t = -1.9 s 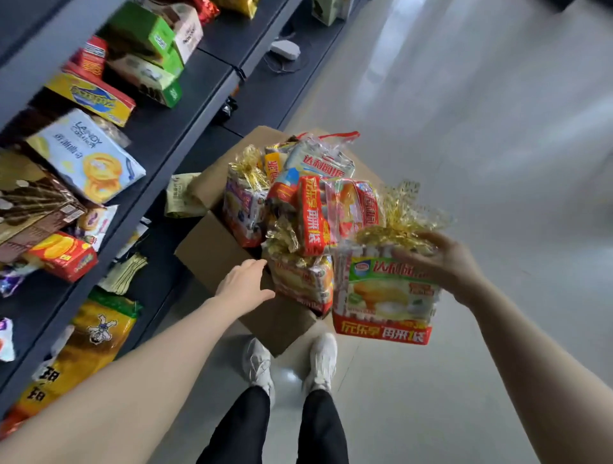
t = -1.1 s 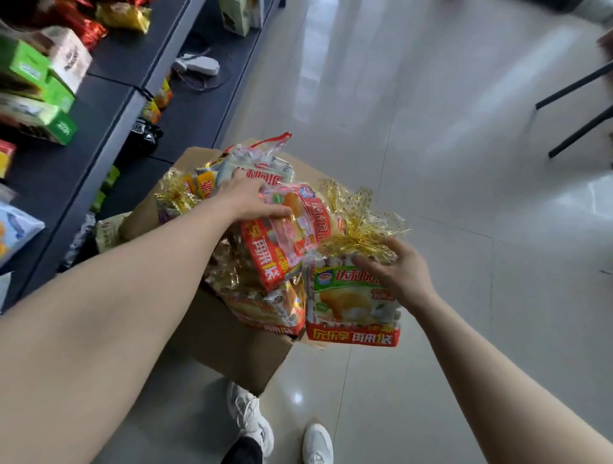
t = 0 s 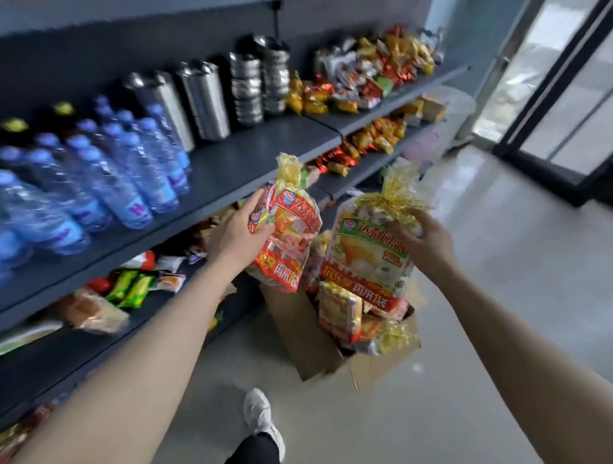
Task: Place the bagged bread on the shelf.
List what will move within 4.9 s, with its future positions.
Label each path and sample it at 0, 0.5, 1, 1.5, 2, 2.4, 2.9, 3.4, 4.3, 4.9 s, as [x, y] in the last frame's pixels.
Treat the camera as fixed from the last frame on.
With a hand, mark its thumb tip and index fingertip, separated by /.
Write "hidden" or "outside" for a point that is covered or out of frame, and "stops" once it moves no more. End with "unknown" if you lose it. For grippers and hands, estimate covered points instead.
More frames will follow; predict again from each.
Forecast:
green-label bread bag with gold tie: [372, 254] [185, 187] outside hidden outside outside outside outside outside outside
red strawberry bread bag with gold tie: [284, 232] outside hidden hidden hidden hidden outside outside outside outside
left hand: [272, 220]/[258, 187] outside unknown
right hand: [391, 222]/[403, 210] [176, 114]/[196, 88] unknown

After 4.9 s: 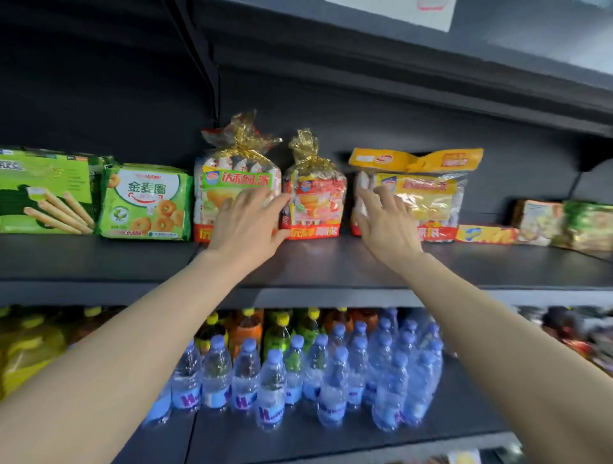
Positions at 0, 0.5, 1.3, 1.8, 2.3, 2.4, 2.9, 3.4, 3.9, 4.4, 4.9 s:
left hand: [287, 229]/[284, 192] [428, 329]/[419, 289] outside outside outside outside outside outside outside outside outside
right hand: [359, 212]/[364, 196] [537, 363]/[534, 327] outside outside outside outside outside outside outside outside outside

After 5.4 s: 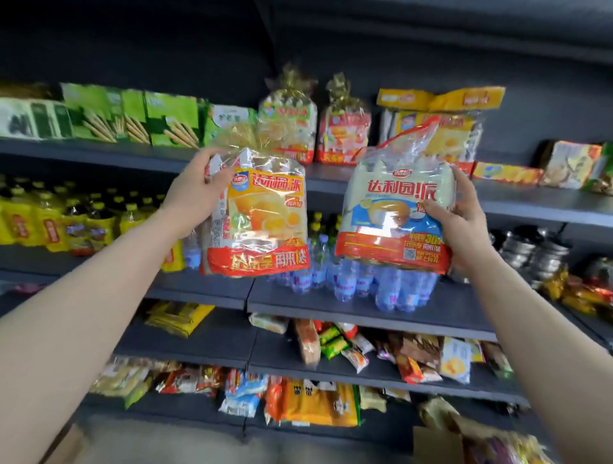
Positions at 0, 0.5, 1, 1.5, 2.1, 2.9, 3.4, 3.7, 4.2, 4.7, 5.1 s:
blue-and-white bread bag with red top: [397, 212] [378, 141] [388, 144] [396, 151] [357, 163] [341, 157] [355, 145] stops
yellow-label bread bag with gold tie: [259, 212] [279, 118] [281, 124] [282, 125] [288, 124] [292, 125] stops
left hand: [232, 165]/[229, 154] [248, 74]/[248, 73] [261, 103]/[260, 87] [287, 164]/[299, 122] [303, 142]/[301, 112] [299, 151]/[300, 123] [347, 181]/[348, 162] [394, 219]/[398, 202] [481, 362]/[488, 346] outside/[551, 460] outside
right hand: [424, 203]/[447, 168] [399, 118]/[416, 92] [388, 107]/[407, 82] [381, 114]/[401, 90] [370, 131]/[382, 99] [337, 142]/[343, 116] [399, 168]/[407, 148] [463, 220]/[473, 198] [601, 414]/outside outside outside

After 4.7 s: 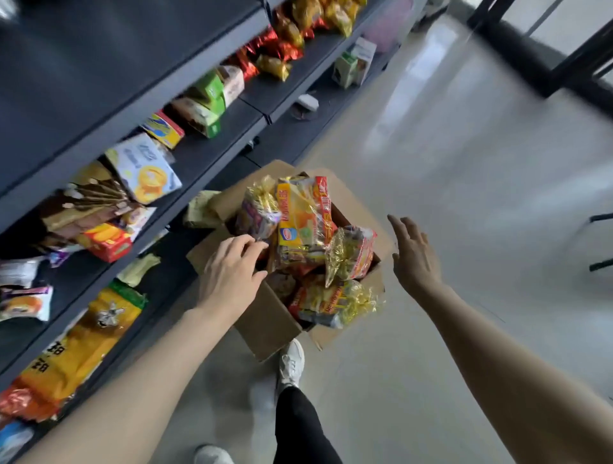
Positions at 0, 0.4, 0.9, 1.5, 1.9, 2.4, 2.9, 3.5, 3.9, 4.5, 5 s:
yellow-label bread bag with gold tie: [330, 302] [330, 302] [330, 302] [334, 299] [321, 291] [235, 285] outside hidden hidden hidden hidden
red strawberry bread bag with gold tie: [351, 254] [351, 254] [361, 255] [358, 265] [379, 249] [339, 238] [82, 367] hidden hidden hidden hidden
left hand: [263, 275]/[261, 246] [293, 290]/[293, 268] [319, 319]/[320, 292] [325, 323]/[322, 294] [315, 310]/[306, 288] [222, 283]/[197, 258] unknown
right hand: [399, 256]/[393, 216] [373, 244]/[359, 220] [375, 257]/[376, 237] [366, 274]/[377, 254] [380, 263]/[400, 251] [353, 214]/[371, 192] [106, 267]/[137, 211] unknown

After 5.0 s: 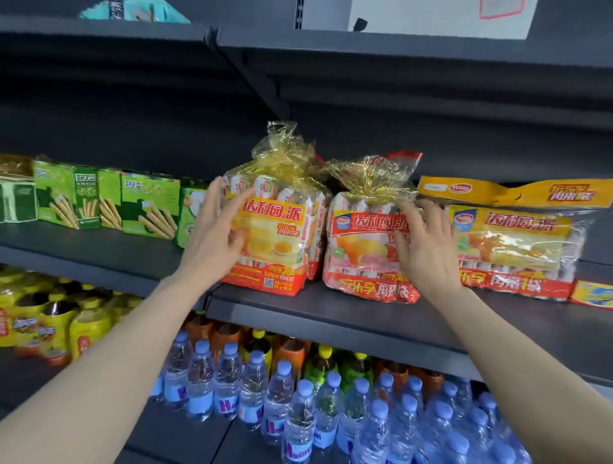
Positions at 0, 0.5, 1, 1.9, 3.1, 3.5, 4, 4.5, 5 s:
yellow-label bread bag with gold tie: [268, 230] [277, 230] [247, 226] stops
red strawberry bread bag with gold tie: [372, 244] [363, 247] [478, 294] stops
left hand: [241, 231]/[250, 184] [251, 251]/[245, 207] [314, 318]/[317, 282] outside outside outside outside outside outside
right hand: [401, 230]/[404, 203] [396, 240]/[401, 205] [460, 340]/[458, 292] outside outside outside outside outside outside

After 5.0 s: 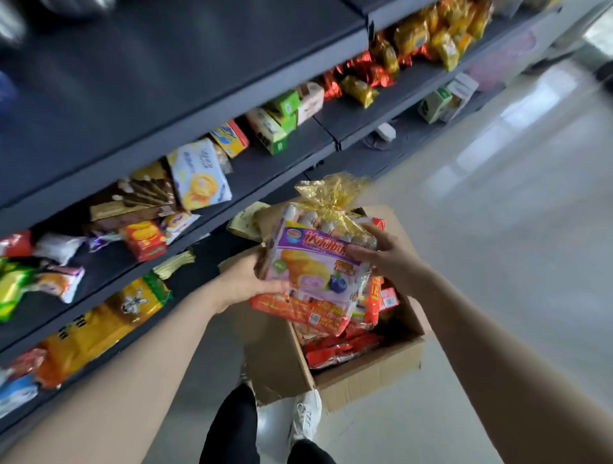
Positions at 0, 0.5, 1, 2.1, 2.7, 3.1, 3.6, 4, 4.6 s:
purple blueberry bread bag with gold tie: [314, 268] [165, 169] hidden hidden hidden hidden hidden hidden hidden
large flat yellow bread pack: [370, 297] [370, 297] [370, 297] [370, 297] [370, 297] [370, 297] [370, 297] [370, 297] [330, 260]
left hand: [291, 286]/[284, 259] [10, 333]/[4, 214] unknown
right hand: [345, 251]/[350, 229] [164, 32]/outside unknown

